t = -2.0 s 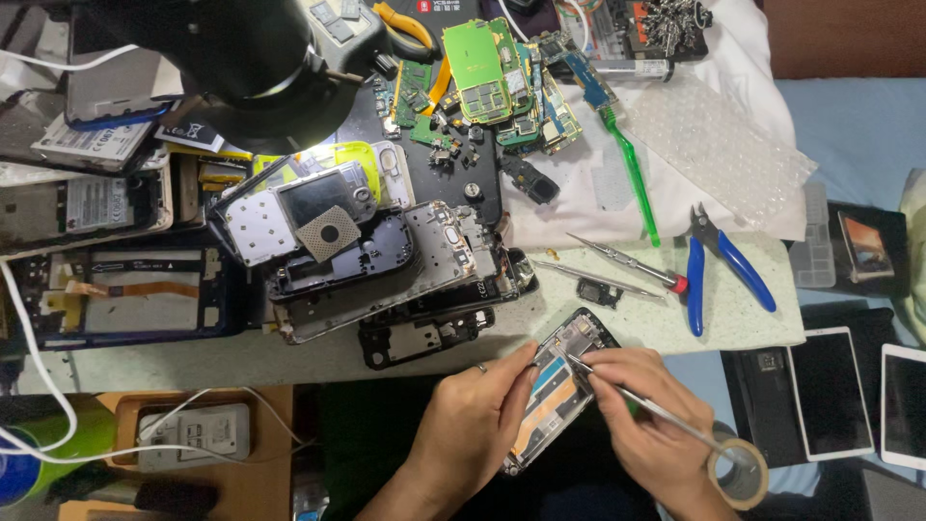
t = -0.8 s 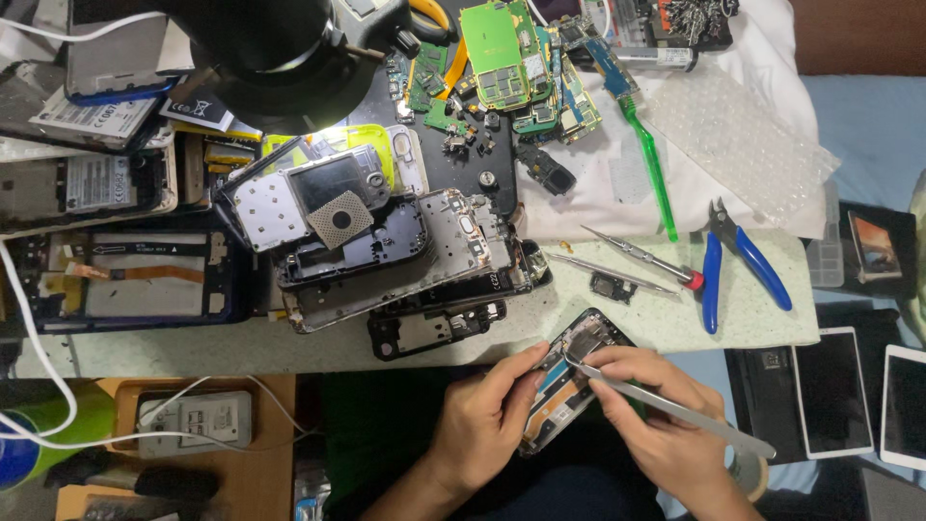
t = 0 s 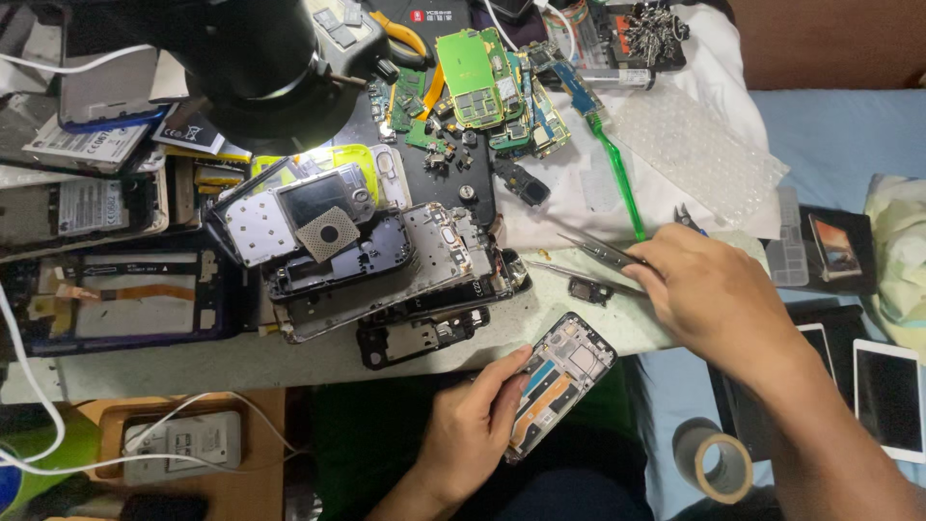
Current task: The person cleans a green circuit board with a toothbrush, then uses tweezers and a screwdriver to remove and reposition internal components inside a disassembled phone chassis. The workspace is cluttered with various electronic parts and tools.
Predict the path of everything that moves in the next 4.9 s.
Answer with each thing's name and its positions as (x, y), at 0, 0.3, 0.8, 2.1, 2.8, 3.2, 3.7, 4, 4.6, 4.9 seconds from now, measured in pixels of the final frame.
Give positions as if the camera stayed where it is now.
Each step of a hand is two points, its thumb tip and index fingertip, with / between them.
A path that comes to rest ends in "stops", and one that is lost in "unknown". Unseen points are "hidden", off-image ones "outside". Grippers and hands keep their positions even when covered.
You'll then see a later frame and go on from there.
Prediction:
open phone chassis with orange and blue strips: (556, 386) (555, 387) (552, 381) (567, 385) (544, 396) (533, 392) (529, 387) stops
metal tweezers: (615, 255) (574, 237) (562, 235) stops
metal craft knife: hidden hidden hidden hidden (760, 400) (612, 426) (583, 420) (579, 424) (586, 429) (588, 420)
left hand: (525, 384)/(526, 351) (524, 383)/(526, 350) (520, 378)/(521, 346) (528, 384)/(529, 349) (509, 375)/(515, 350) (499, 375)/(504, 352) stops
right hand: (628, 273)/(635, 263) (607, 260)/(612, 246) (744, 280)/(738, 276) (747, 247)/(764, 238) (783, 409)/(753, 382) (594, 420)/(590, 397) (560, 409)/(568, 386) (554, 412)/(560, 390) (558, 415)/(569, 394) (560, 404)/(568, 383)

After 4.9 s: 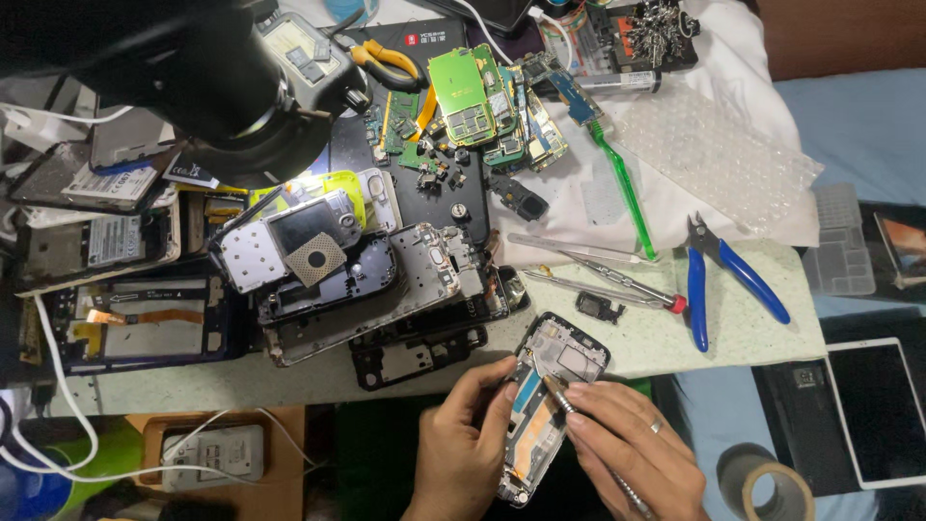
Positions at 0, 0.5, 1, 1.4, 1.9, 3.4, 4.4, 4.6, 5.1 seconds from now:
metal craft knife: (596, 449) (597, 442) (569, 413) (568, 407) (574, 409) (587, 428) (597, 433) (599, 433) (586, 437)

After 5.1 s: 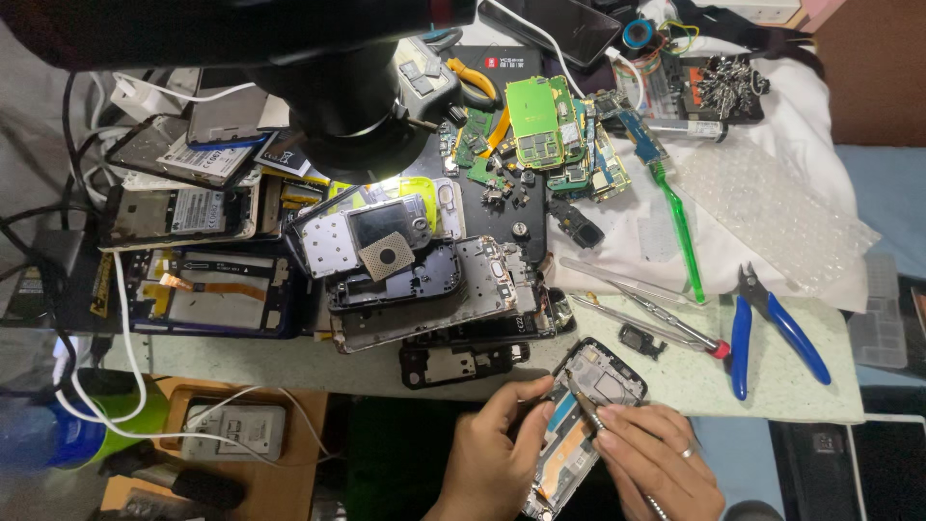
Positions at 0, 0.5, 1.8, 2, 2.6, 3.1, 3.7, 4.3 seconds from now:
open phone chassis with orange and blue strips: (576, 426) (591, 425) (611, 384) (611, 383) (649, 403) (653, 412) (650, 403) (607, 366)
metal craft knife: (625, 462) (701, 459) (689, 371) (703, 372) (668, 432) (704, 427) (764, 417) (707, 344)
left hand: (549, 408)/(548, 383) (564, 437)/(564, 382) (576, 442)/(585, 387) (578, 443)/(582, 388) (638, 440)/(626, 391) (626, 433)/(636, 398) (570, 404)/(538, 363) (546, 392)/(532, 374)
right hand: (595, 439)/(606, 429) (671, 439)/(673, 417) (644, 378)/(636, 378) (655, 377)/(644, 379) (650, 473)/(650, 441) (673, 479)/(675, 453) (736, 423)/(707, 399) (679, 362)/(659, 317)

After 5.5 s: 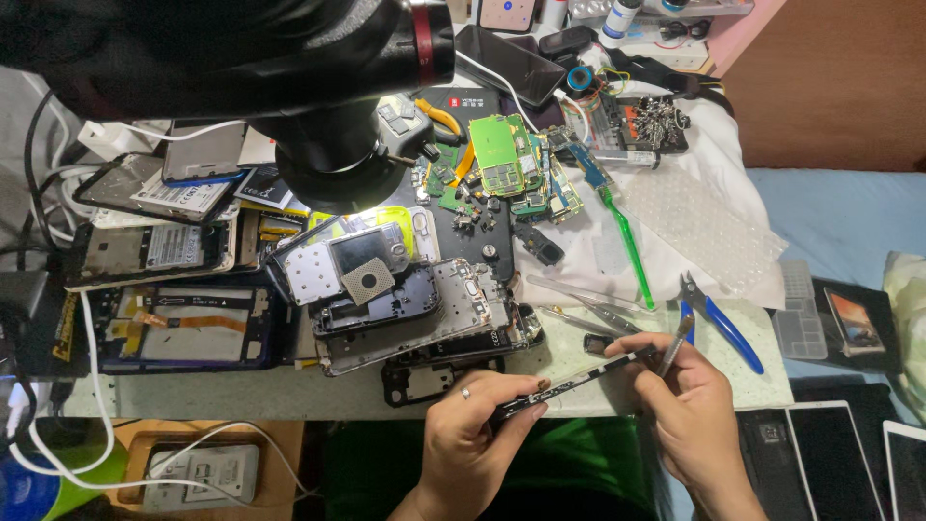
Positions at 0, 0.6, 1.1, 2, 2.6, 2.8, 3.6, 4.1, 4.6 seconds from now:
open phone chassis with orange and blue strips: (573, 382) (564, 385) (572, 383) (551, 402) (562, 405) (569, 403) (574, 406) stops
metal craft knife: (670, 356) (668, 354) (792, 385) (683, 419) (714, 417) (712, 417) (701, 415) (705, 411) (708, 444)
left hand: (541, 409)/(536, 386) (539, 408)/(534, 389) (539, 409)/(534, 388) (538, 417)/(534, 398) (540, 423)/(537, 401) (540, 423)/(538, 404) (545, 428)/(539, 409) stops
right hand: (637, 376)/(627, 343) (638, 375)/(626, 336) (822, 365)/(750, 365) (622, 416)/(633, 397) (649, 405)/(655, 394) (648, 408)/(656, 397) (643, 416)/(649, 403) (646, 415)/(650, 404) (634, 429)/(645, 410)

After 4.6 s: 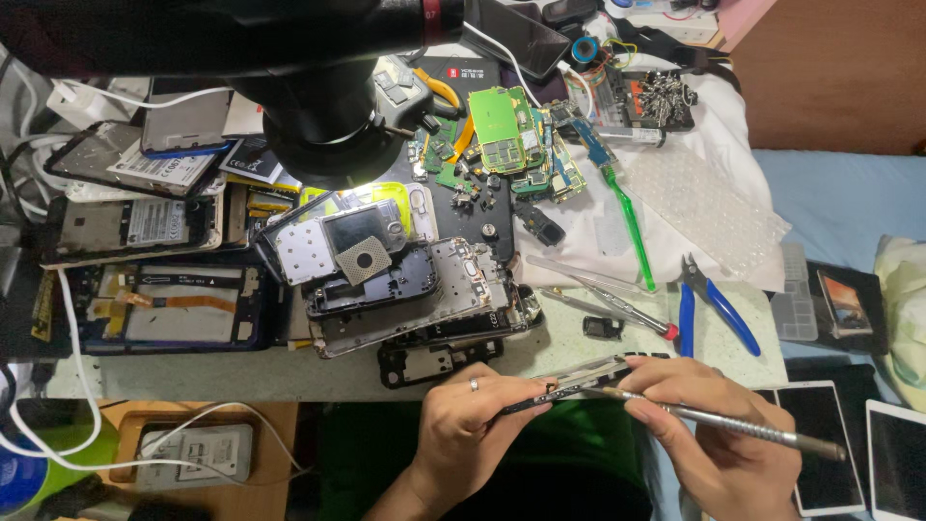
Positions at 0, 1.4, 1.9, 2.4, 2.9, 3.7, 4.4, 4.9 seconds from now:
metal craft knife: (713, 420) (674, 458) (719, 431) (721, 414) (721, 419) (704, 390) (721, 402) (699, 457)
left hand: (546, 406)/(545, 386) (545, 402)/(541, 383) (546, 404)/(541, 385) (549, 409)/(548, 395) (551, 411)/(547, 397) (549, 414)/(548, 403) stops
right hand: (637, 406)/(649, 387) (617, 426)/(646, 415) (651, 413)/(658, 397) (657, 402)/(661, 397) (653, 408)/(658, 401) (662, 393)/(658, 386) (668, 403)/(666, 391) (625, 453)/(629, 428)

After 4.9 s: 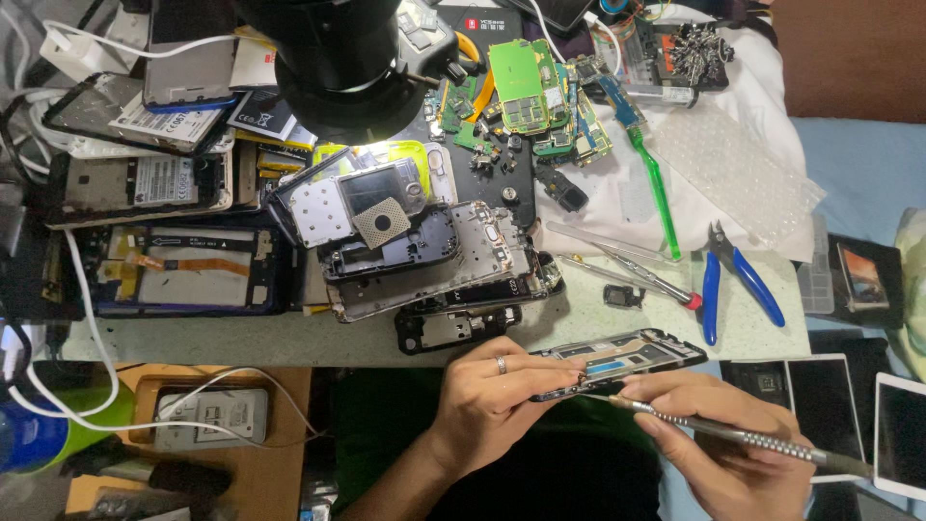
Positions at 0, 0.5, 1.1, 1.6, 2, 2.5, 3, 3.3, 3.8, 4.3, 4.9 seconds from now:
open phone chassis with orange and blue strips: (611, 362) (616, 361) (621, 366) (616, 356) (612, 347) (611, 348) (593, 353) stops
metal craft knife: (728, 433) (720, 420) (714, 410) (706, 456) (660, 465) (673, 461) (681, 336) (670, 322) (677, 316) (666, 314) (638, 292)
right hand: (647, 427)/(654, 402) (641, 417)/(648, 398) (638, 415)/(641, 397) (629, 426)/(644, 407) (608, 427)/(627, 420) (619, 429)/(642, 420) (629, 368)/(635, 337) (622, 360)/(633, 336) (627, 351)/(639, 329) (620, 354)/(628, 331) (607, 340)/(604, 320)

